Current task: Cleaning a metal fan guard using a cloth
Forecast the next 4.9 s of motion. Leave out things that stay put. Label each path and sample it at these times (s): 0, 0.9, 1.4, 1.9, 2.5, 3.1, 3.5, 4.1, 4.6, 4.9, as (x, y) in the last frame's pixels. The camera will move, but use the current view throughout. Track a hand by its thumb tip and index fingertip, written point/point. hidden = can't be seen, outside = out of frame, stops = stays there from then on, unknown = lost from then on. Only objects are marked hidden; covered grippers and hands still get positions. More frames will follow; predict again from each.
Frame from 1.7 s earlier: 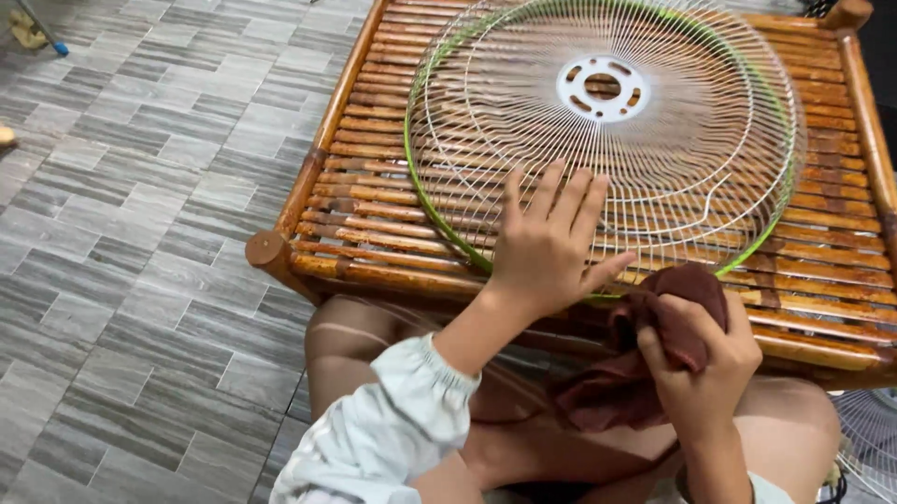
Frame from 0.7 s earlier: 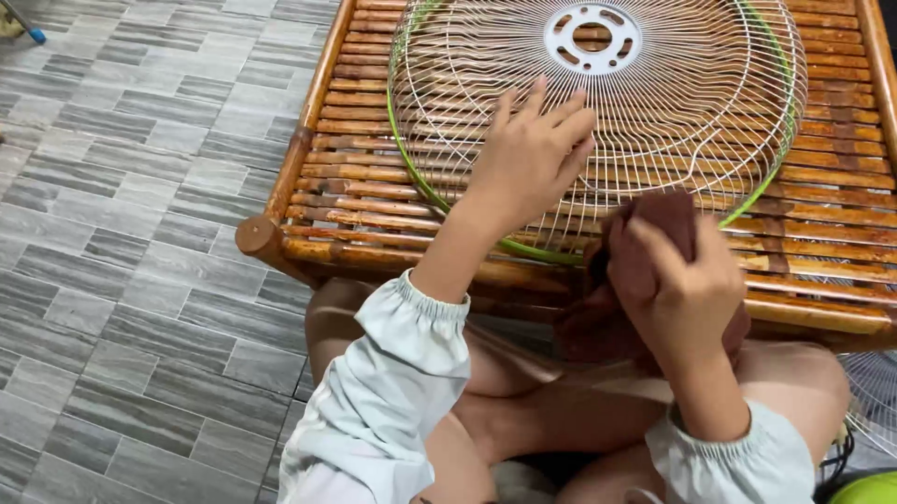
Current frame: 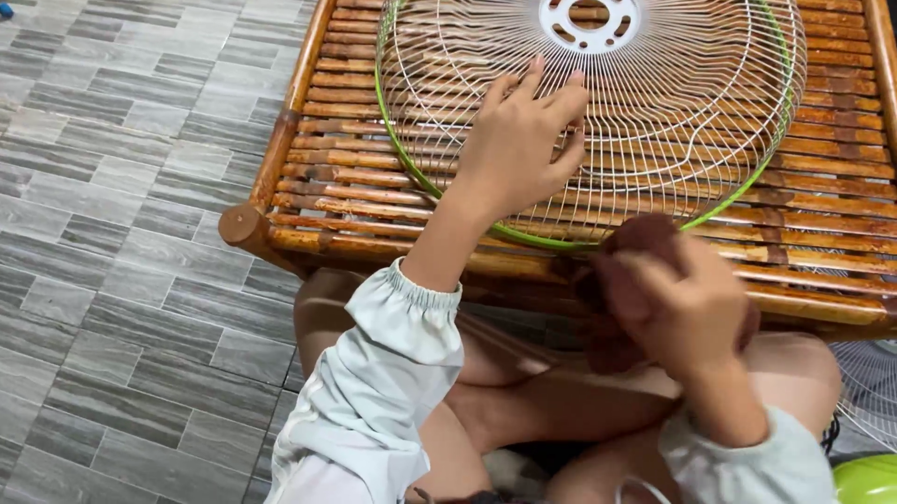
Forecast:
white wire fan guard with green rim: (589, 42) (608, 33) (612, 39) (609, 26) (611, 37) (612, 40) (612, 33) (610, 43) (612, 40) (618, 48)
dark brown cloth: (634, 291) (663, 162) (701, 249) (664, 162) (677, 266) (665, 249) (642, 298) (617, 306) (630, 321) (698, 209)
left hand: (574, 132)/(571, 115) (578, 128)/(562, 120) (580, 129)/(561, 131) (576, 126)/(561, 131) (582, 126)/(565, 135) (578, 130)/(572, 121) (582, 130)/(565, 138) (580, 132)/(570, 135) (574, 136)/(568, 131) (561, 139)/(552, 137)
right hand: (622, 253)/(624, 246) (618, 79)/(624, 56) (667, 170)/(659, 144) (626, 78)/(636, 50) (668, 264)/(699, 219) (611, 208)/(653, 151) (627, 270)/(647, 253) (589, 284)/(603, 246) (609, 293)/(623, 265) (678, 121)/(693, 65)

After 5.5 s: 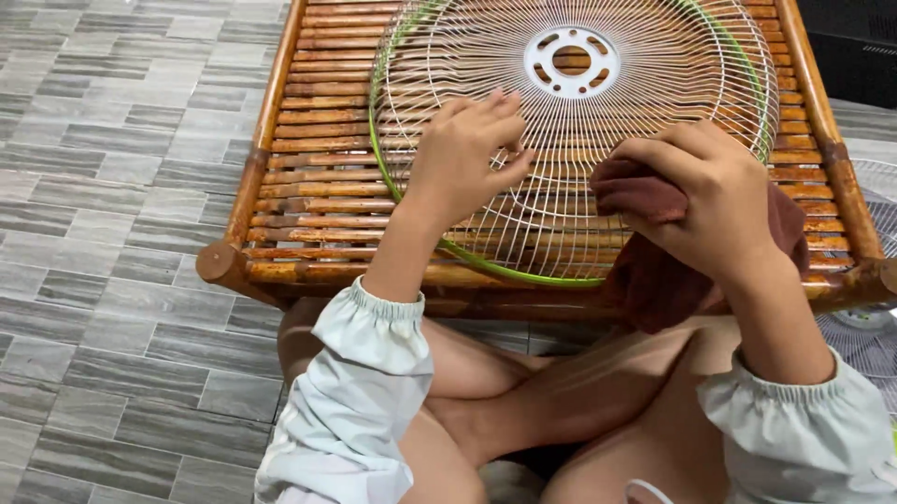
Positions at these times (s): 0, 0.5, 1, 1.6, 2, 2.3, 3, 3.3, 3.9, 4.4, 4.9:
white wire fan guard with green rim: (570, 76) (565, 55) (569, 69) (574, 75) (572, 69) (571, 75) (573, 75) (575, 71) stops
dark brown cloth: (667, 255) (629, 174) (621, 155) (652, 220) (637, 210) (663, 235) (660, 255) (649, 312) (635, 285) (636, 265) (628, 259)
left hand: (531, 151)/(510, 159) (523, 144)/(522, 132) (514, 156)/(531, 126) (522, 154)/(524, 141) (522, 153)/(514, 148) (522, 156)/(527, 134) (525, 148)/(532, 114) (527, 155)/(532, 119) (526, 155)/(533, 113) (526, 155)/(535, 110) (524, 148)/(536, 109)
right hand: (619, 204)/(612, 148) (572, 102)/(580, 69) (573, 75)/(589, 49) (596, 138)/(603, 111) (580, 122)/(602, 92) (613, 160)/(618, 135) (616, 172)/(635, 151) (635, 271)/(654, 260) (616, 253)/(633, 227) (612, 206)/(631, 161) (604, 218)/(620, 187)

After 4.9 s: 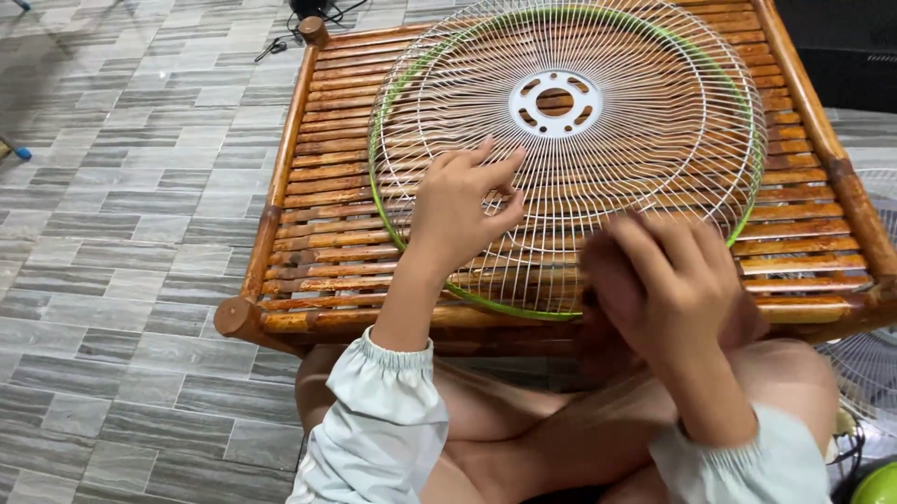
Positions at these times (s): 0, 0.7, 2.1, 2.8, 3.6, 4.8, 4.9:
dark brown cloth: (624, 297) (629, 293) (634, 311) (624, 212) (623, 225) (610, 193) (612, 222)
left hand: (516, 191)/(524, 154) (518, 190)/(526, 159) (522, 191)/(524, 158) (498, 198)/(511, 168) (487, 191)/(470, 189) (527, 197)/(522, 203) (524, 194)/(519, 198)
right hand: (598, 257)/(608, 227) (599, 220)/(602, 183) (532, 262)/(533, 229) (575, 127)/(558, 86) (552, 167)/(544, 129) (567, 114)/(582, 81) (563, 145)/(572, 109)

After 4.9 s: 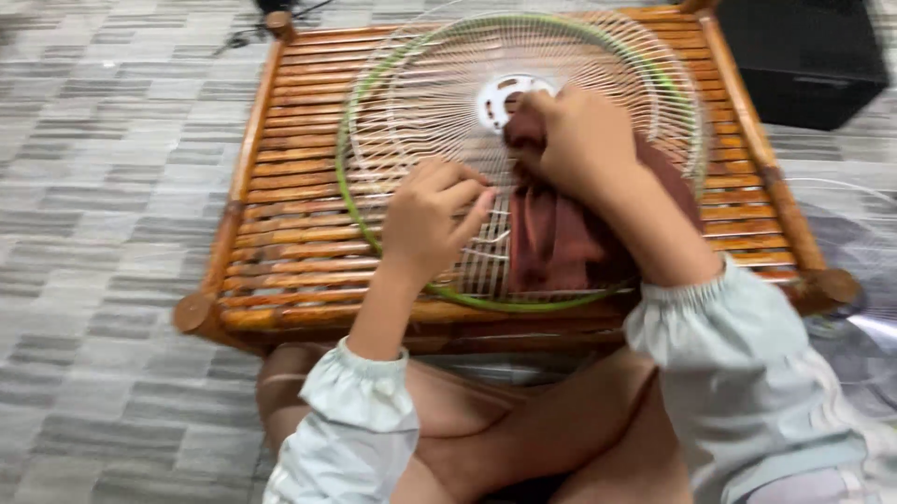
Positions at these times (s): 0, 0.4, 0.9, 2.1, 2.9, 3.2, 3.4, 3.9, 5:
white wire fan guard with green rim: (517, 112) (509, 113) (506, 115) (499, 133) (504, 121) (494, 119) (494, 122) (497, 133) (503, 125)
dark brown cloth: (572, 221) (565, 212) (602, 241) (580, 226) (573, 231) (557, 207) (558, 187) (569, 237) (573, 272)
left hand: (490, 191)/(485, 196) (489, 199)/(479, 203) (490, 187)/(471, 197) (466, 264)/(438, 237) (430, 217)/(421, 225) (469, 180)/(462, 163) (455, 186)/(454, 189) (455, 186)/(453, 197) (457, 173)/(453, 188)
right hand: (527, 147)/(535, 113) (534, 138)/(531, 106) (541, 174)/(532, 152) (543, 160)/(537, 128) (534, 165)/(526, 136) (528, 152)/(514, 125) (527, 118)/(533, 98) (519, 156)/(520, 135) (506, 196)/(519, 181)

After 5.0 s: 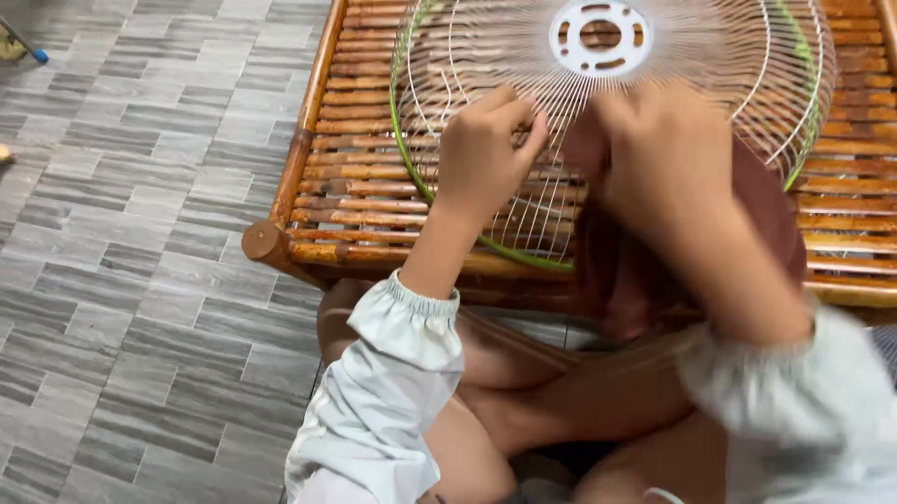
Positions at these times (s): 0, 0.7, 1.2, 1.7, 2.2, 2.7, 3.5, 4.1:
dark brown cloth: (659, 238) (698, 204) (666, 234) (672, 295) (621, 292) (649, 149) (663, 168) (693, 313)
right hand: (590, 143)/(608, 125) (714, 162)/(789, 102) (589, 171)/(595, 130) (579, 273)/(563, 248) (557, 274)/(542, 251) (617, 54)/(630, 17) (621, 89)/(614, 58) (648, 272)/(659, 247)

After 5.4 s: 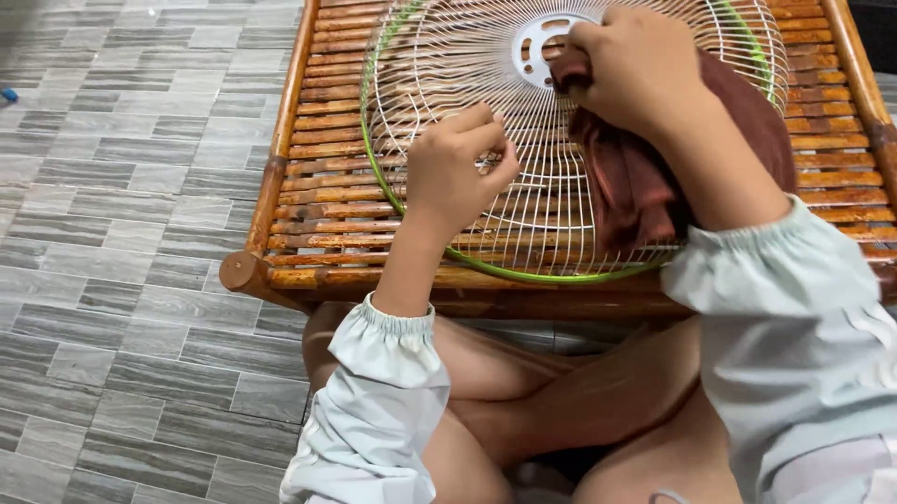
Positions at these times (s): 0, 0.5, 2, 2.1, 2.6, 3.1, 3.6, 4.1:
white wire fan guard with green rim: (558, 63) (558, 66) (560, 72) (559, 71) (556, 73) (548, 80) (567, 83) (559, 56)
dark brown cloth: (648, 161) (691, 258) (737, 297) (736, 255) (649, 176) (644, 179) (595, 215) (603, 167)
left hand: (503, 142)/(501, 157) (498, 135)/(496, 156) (498, 161)/(493, 169) (498, 164)/(494, 170) (488, 160)/(483, 168) (473, 200)/(466, 203) (424, 151)/(420, 162) (507, 132)/(513, 114)
right hand: (582, 86)/(590, 56) (646, 184)/(663, 158) (694, 242)/(704, 211) (688, 183)/(697, 138) (564, 107)/(571, 63) (568, 106)/(576, 63) (569, 123)/(577, 83) (562, 84)/(565, 38)

